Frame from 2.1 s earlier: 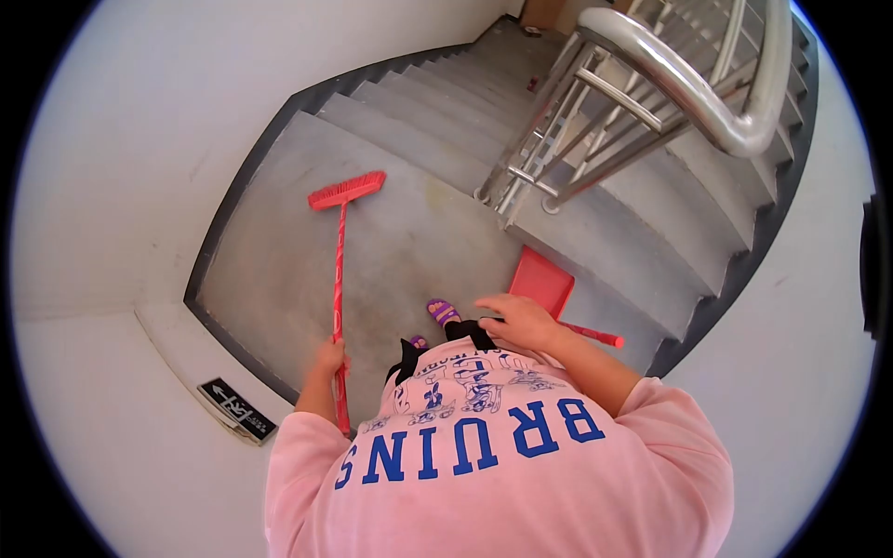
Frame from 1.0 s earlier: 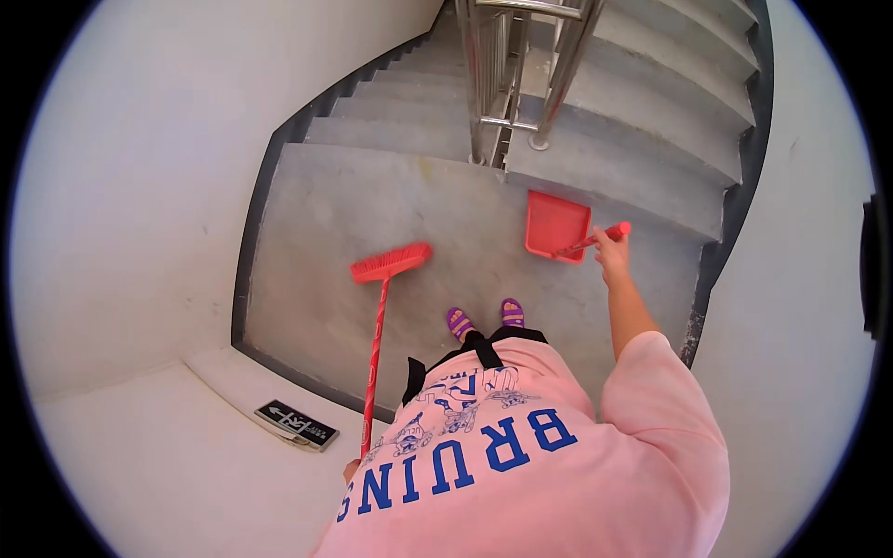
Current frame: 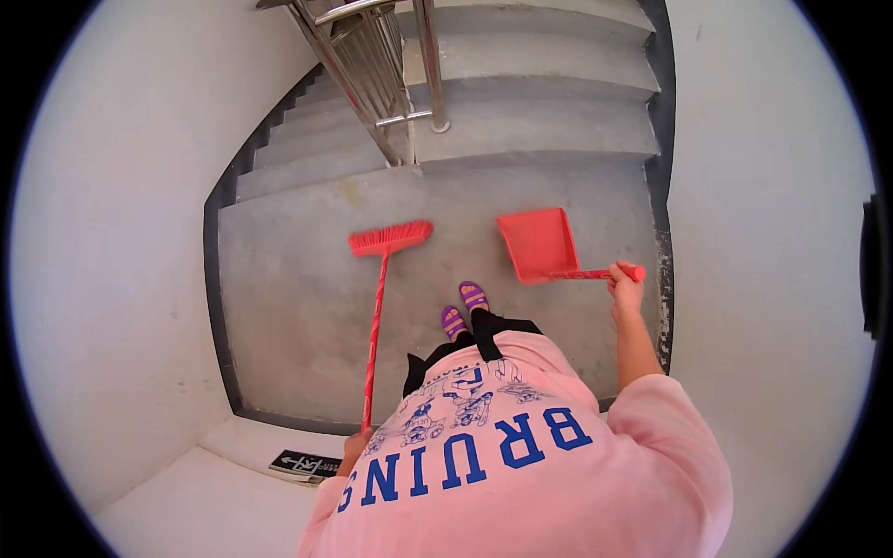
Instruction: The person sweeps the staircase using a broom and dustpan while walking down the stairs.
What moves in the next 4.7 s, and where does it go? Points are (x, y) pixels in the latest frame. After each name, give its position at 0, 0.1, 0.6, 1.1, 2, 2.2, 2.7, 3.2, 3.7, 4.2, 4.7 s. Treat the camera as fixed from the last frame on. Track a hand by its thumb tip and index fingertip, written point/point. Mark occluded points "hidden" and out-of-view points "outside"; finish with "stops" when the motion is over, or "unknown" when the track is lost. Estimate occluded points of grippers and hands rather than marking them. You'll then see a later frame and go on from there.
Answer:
red broom: (380, 296) (380, 309) (384, 335) (561, 262) (572, 257) (548, 258) (475, 295) (461, 334) (548, 269) (491, 268) (451, 325)
red long-handled dustpan: (541, 247) (549, 264) (584, 318) (610, 342) (638, 343) (635, 335) (620, 316) (610, 300) (616, 318) (620, 322) (607, 303)
left hand: (370, 429)/(366, 436) (365, 443)/(362, 451) (331, 469)/(325, 477) (472, 350)/(461, 348) (501, 323)/(492, 325) (483, 344)/(476, 347) (444, 404)/(441, 408) (435, 456)/(426, 460) (483, 365)/(470, 367) (460, 366)/(454, 375) (440, 437)/(440, 447)
right hand: (612, 265)/(618, 262) (617, 281)/(623, 277) (648, 346)/(656, 343) (662, 383)/(668, 380) (677, 382)/(683, 377) (676, 371)/(683, 366) (672, 341)/(678, 334) (666, 326)/(672, 318) (671, 344)/(678, 338) (674, 342)/(681, 336) (667, 321)/(673, 313)

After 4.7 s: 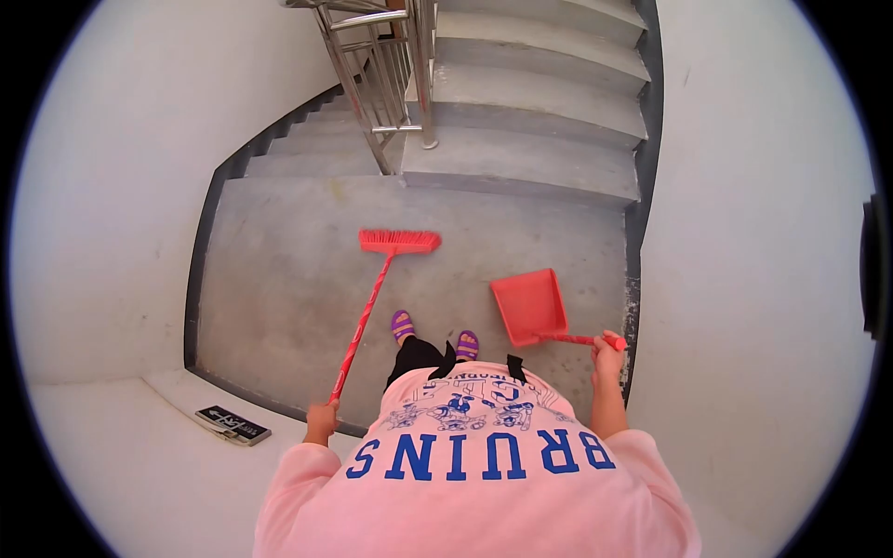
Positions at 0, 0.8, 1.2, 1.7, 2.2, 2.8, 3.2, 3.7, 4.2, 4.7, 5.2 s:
red broom: (374, 297) (425, 278) (374, 317) (321, 332) (415, 295) (334, 301) (242, 326) (217, 359) (244, 348) (299, 351) (421, 351)
red long-handled dustpan: (532, 310) (530, 319) (543, 328) (539, 326) (539, 325) (531, 326) (473, 286) (362, 230) (309, 213) stops
left hand: (337, 400)/(336, 412) (365, 351)/(357, 352) (306, 381)/(297, 381) (255, 401)/(247, 404) (354, 352)/(343, 353) (264, 344)/(258, 345) (202, 376)/(198, 381) (223, 428)/(230, 438) (288, 403)/(302, 407) (365, 350)/(379, 343) (487, 282)/(491, 271)
right hand: (596, 339)/(604, 332) (597, 350)/(605, 343) (605, 359)/(613, 354) (605, 361)/(613, 355) (607, 361)/(610, 363) (592, 343)/(592, 348) (502, 279)/(506, 279) (334, 187)/(340, 186) (261, 155)/(263, 151) (253, 145)/(257, 141) (268, 158)/(277, 155)

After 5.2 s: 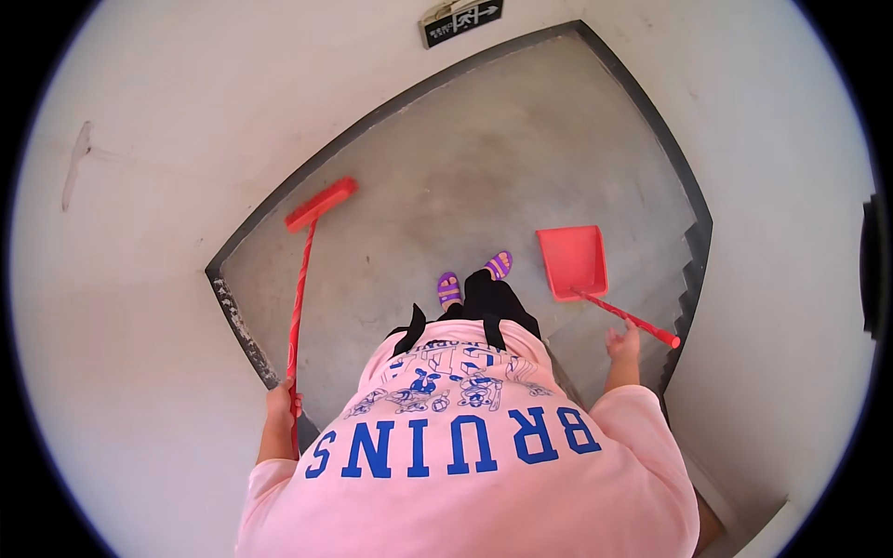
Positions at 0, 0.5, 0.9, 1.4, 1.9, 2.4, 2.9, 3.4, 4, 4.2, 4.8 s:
red broom: (303, 279) (281, 302) (348, 266) (437, 217) (561, 159) (443, 107) (441, 96) (585, 119) (643, 123) (590, 77) (588, 27)
left hand: (289, 376)/(294, 385) (303, 308)/(304, 309) (404, 248)/(413, 255) (484, 212)/(489, 223) (599, 177)/(598, 188) (472, 124)/(474, 133) (479, 136)/(479, 140) (605, 175)/(602, 179) (645, 170)/(642, 173) (598, 119)/(596, 125) (589, 72)/(590, 71)
right hand: (629, 317)/(625, 324) (477, 280)/(479, 262) (424, 288)/(427, 254) (571, 222)/(567, 216) (685, 197)/(690, 192) (566, 110)/(565, 105) (560, 93)/(556, 96) (705, 185)/(700, 186) (745, 202)/(740, 203) (706, 140)/(700, 139) (681, 45)/(677, 48)

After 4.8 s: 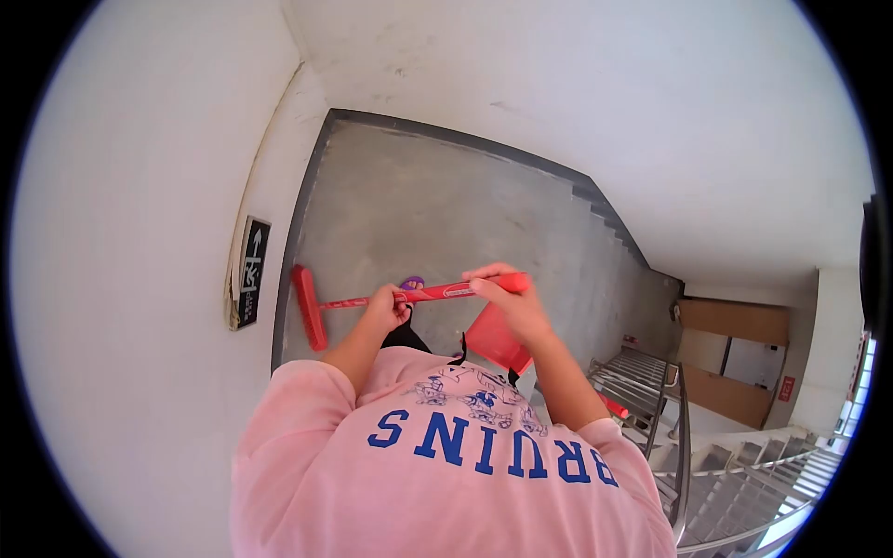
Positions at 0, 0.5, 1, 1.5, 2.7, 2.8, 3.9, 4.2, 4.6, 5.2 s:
red broom: (360, 301) (456, 249) (450, 227) (370, 209) (465, 123) (438, 96) (534, 131) (567, 189) (578, 222) (580, 191)
left hand: (397, 289)/(397, 295) (500, 275)/(496, 281) (498, 247)/(492, 256) (420, 220)/(415, 228) (493, 145)/(489, 153) (463, 123)/(460, 130) (542, 191)/(534, 193) (556, 251)/(546, 248) (560, 269)/(550, 269) (557, 240)/(552, 240)
right hand: (476, 284)/(472, 278) (592, 317)/(590, 309) (610, 283)/(606, 278) (499, 232)/(495, 232) (597, 124)/(591, 128) (558, 94)/(551, 99) (630, 187)/(624, 194) (638, 267)/(630, 275) (627, 330)/(624, 328) (633, 279)/(627, 281)

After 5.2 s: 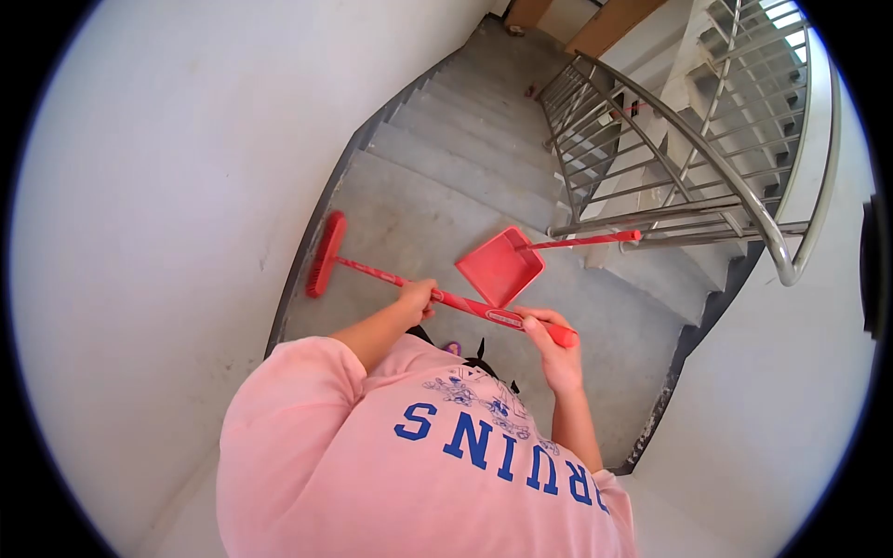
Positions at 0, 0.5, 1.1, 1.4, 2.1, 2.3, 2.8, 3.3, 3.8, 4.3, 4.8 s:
red broom: (391, 279) (468, 276) (443, 214) (451, 227) (517, 247) (501, 225) (496, 245) (503, 236) (594, 307) (583, 317) (524, 263)
red long-handled dustpan: (502, 266) (502, 266) (502, 266) (502, 266) (502, 266) (502, 266) (507, 266) (520, 281) (529, 375) (489, 417) (474, 421)
left hand: (435, 283)/(434, 292) (512, 294)/(509, 307) (461, 229)/(455, 240) (469, 253)/(463, 262) (523, 256)/(517, 258) (494, 230)/(487, 237) (404, 330)/(394, 337) (390, 278)/(371, 277) (527, 277)/(521, 269) (529, 285)/(533, 278) (432, 231)/(431, 220)
right hand: (528, 321)/(523, 311) (609, 343)/(604, 336) (548, 284)/(541, 278) (549, 314)/(545, 309) (586, 349)/(597, 321) (615, 308)/(614, 300) (614, 228)/(622, 230) (642, 303)/(642, 304) (630, 455)/(623, 459) (553, 512)/(539, 508) (530, 514)/(518, 511)

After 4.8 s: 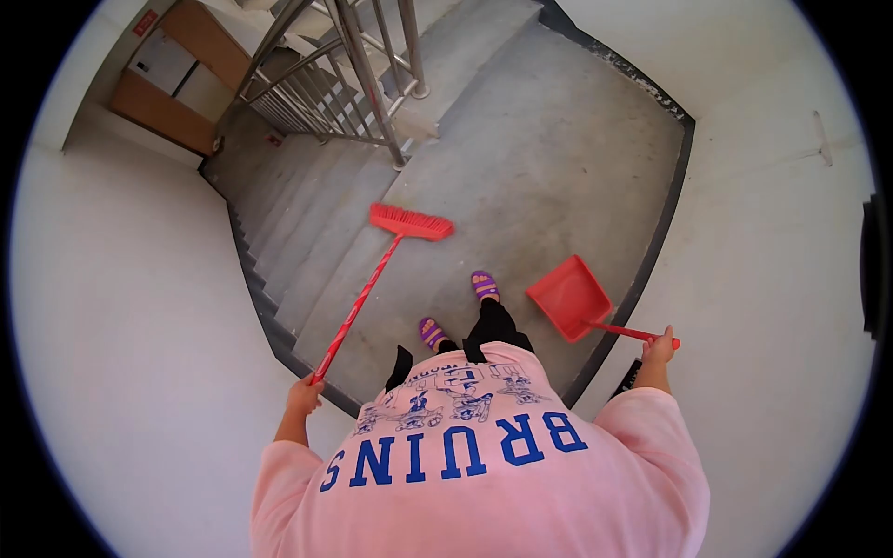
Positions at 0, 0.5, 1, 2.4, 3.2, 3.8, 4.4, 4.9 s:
red broom: (374, 278) (379, 280) (445, 263) (388, 229) (316, 347) (302, 420) (348, 378) (423, 335)
red long-handled dustpan: (572, 299) (573, 303) (571, 309) (565, 317) (517, 260) (441, 258) (418, 258) (425, 255)
left hand: (322, 383)/(318, 374) (313, 388)/(308, 391) (384, 324)/(377, 322) (346, 297)/(342, 297) (296, 410)/(296, 408) (304, 485)/(305, 486) (408, 433)/(415, 436) (488, 426)/(500, 422)
right hand: (671, 325)/(662, 334) (665, 344)/(657, 350) (661, 353)/(653, 360) (654, 352)/(650, 359) (607, 256)/(607, 266) (474, 202)/(482, 205) (420, 216)/(426, 213) (421, 206)/(427, 205)

